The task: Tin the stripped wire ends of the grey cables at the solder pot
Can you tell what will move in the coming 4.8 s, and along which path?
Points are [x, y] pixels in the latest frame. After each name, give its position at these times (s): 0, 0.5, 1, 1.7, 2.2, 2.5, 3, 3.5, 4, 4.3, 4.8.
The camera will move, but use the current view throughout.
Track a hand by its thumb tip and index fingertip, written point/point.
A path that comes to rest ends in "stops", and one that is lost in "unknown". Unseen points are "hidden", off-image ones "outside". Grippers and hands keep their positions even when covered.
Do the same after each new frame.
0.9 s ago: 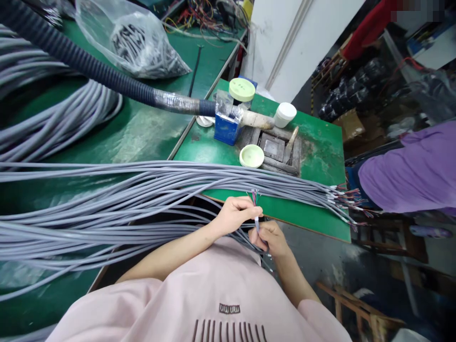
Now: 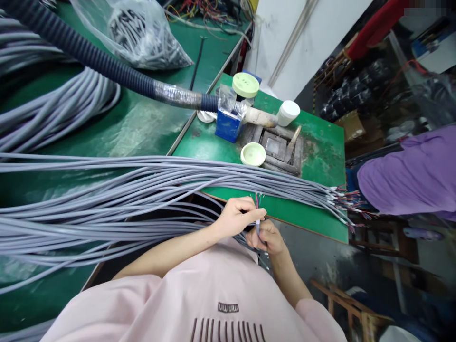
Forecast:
grey cable with stripped wire ends: [258, 229] [257, 229] [267, 233] [266, 234] [269, 245] [264, 245] [260, 246] stops
left hand: [268, 211]/[259, 224] [265, 208]/[264, 221] [273, 215]/[273, 228] [268, 212]/[269, 225] [268, 218]/[261, 224] [263, 214]/[259, 211] [251, 202]/[243, 200] [257, 205]/[249, 202] [260, 205]/[249, 205] stops
right hand: [261, 233]/[254, 246] [261, 232]/[254, 244] [270, 240]/[261, 249] [265, 241]/[256, 249] [270, 237]/[253, 249] [260, 225]/[249, 236] [255, 221]/[247, 232] [251, 219]/[244, 230] [252, 219]/[244, 229] [253, 219]/[245, 230] [259, 216]/[250, 231]

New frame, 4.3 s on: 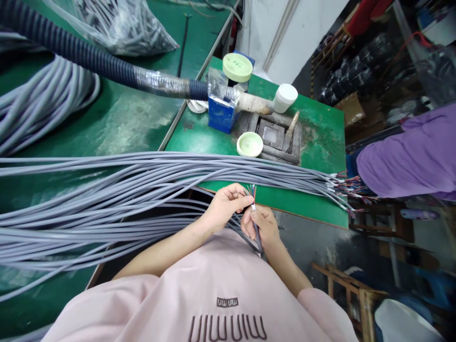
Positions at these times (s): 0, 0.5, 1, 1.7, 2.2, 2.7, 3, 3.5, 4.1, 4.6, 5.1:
grey cable with stripped wire ends: [257, 236] [260, 236] [261, 236] [263, 236] [263, 236] [263, 236] [261, 237] [257, 236] [256, 235] [258, 231] [264, 229]
left hand: [257, 198]/[247, 199] [256, 197]/[246, 200] [257, 197]/[246, 200] [257, 209]/[253, 208] [250, 189]/[249, 189] [249, 202]/[246, 202] [252, 197]/[249, 198] [255, 199]/[258, 196] [251, 194]/[247, 194] [250, 193]/[247, 195] [250, 205]/[254, 205]
right hand: [252, 212]/[245, 223] [258, 208]/[249, 224] [258, 208]/[250, 222] [261, 207]/[253, 224] [260, 209]/[252, 225] [260, 207]/[252, 219] [257, 207]/[249, 219] [251, 205]/[246, 219] [251, 207]/[243, 219] [252, 204]/[245, 216] [252, 196]/[251, 210]

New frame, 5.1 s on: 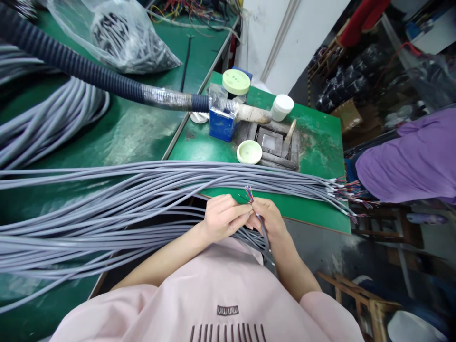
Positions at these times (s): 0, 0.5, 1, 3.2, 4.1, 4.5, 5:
grey cable with stripped wire ends: [265, 236] [267, 223] [272, 196] hidden hidden hidden hidden
grey cable with stripped wire ends: hidden hidden hidden hidden [248, 195] [268, 207] [270, 212]
left hand: [251, 211]/[254, 211] [247, 194]/[246, 192] [241, 191]/[245, 186] [243, 196]/[247, 195] [236, 202]/[235, 201] [235, 212]/[233, 211] [269, 205]/[268, 202]
right hand: [252, 202]/[252, 216] [259, 185]/[260, 194] [252, 150]/[252, 157] unknown

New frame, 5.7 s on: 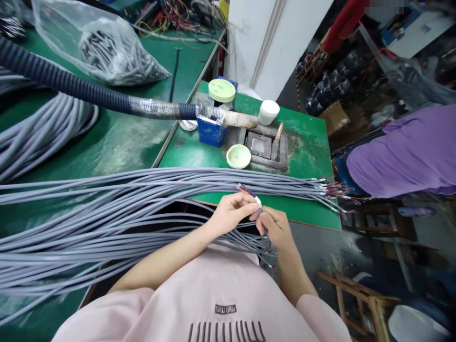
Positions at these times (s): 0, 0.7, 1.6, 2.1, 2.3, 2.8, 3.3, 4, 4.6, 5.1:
grey cable with stripped wire ends: [261, 219] [264, 216] [267, 217] [268, 215] [268, 226] [262, 221] [266, 222] [255, 204] [252, 205] [249, 204]
left hand: [261, 205]/[256, 212] [251, 193]/[250, 193] [258, 182]/[249, 195] [257, 191]/[253, 190] [258, 192]/[253, 193] [256, 187]/[253, 185] [258, 189]/[251, 191] [249, 194]/[248, 191] [248, 196]/[250, 192] [254, 195]/[247, 189]
right hand: [261, 213]/[255, 227] [265, 205]/[258, 218] [264, 201]/[258, 213] [266, 199]/[262, 211] [266, 199]/[261, 209] [259, 200]/[256, 207] [262, 202]/[250, 213] [250, 205]/[248, 215] [248, 206]/[247, 215] [245, 205]/[244, 213]

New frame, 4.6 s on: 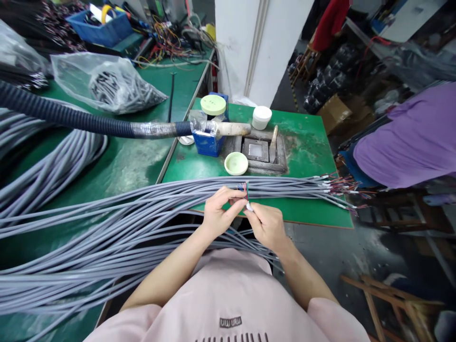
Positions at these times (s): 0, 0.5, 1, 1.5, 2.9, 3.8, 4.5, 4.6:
grey cable with stripped wire ends: [251, 210] [248, 209] [251, 205] [269, 232] [269, 211] [274, 203] [286, 195] [287, 194]
left hand: [245, 202]/[247, 197] [250, 200]/[244, 195] [245, 200]/[245, 202] [254, 213]/[258, 214] [237, 194]/[238, 185] [231, 197]/[236, 192] stops
right hand: [246, 211]/[248, 221] [244, 211]/[245, 219] [247, 206]/[247, 220] [251, 202]/[250, 212] [253, 170]/[256, 176] [235, 161]/[236, 160] [266, 145]/[270, 149] [266, 146]/[269, 150]

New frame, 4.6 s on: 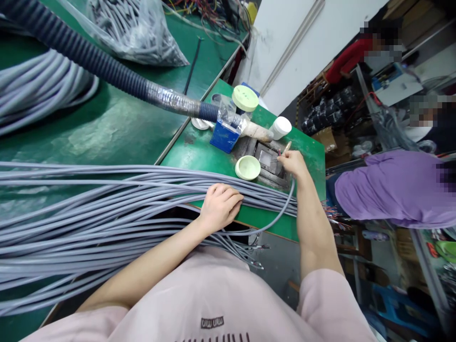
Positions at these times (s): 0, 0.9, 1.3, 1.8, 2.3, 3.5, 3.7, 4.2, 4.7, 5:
grey cable with stripped wire ends: [284, 210] [284, 208] [281, 209] [275, 213] [284, 207] [284, 208] [279, 218] [259, 226] [257, 215] [257, 215]
left hand: [240, 202]/[245, 199] [239, 201]/[245, 199] [240, 202]/[244, 199] [240, 202]/[244, 199] [240, 201]/[244, 199] [240, 201]/[244, 199] [242, 202]/[246, 201] [254, 202]/[252, 199] [258, 210]/[261, 208] [257, 211]/[260, 211]
right hand: [278, 158]/[280, 163] [276, 156]/[280, 161] [258, 160]/[262, 166] [250, 164]/[250, 166] [278, 156]/[281, 162] [277, 158]/[282, 165] [274, 172]/[278, 183] [253, 196]/[252, 203] [260, 211]/[261, 194] [259, 216]/[260, 199]

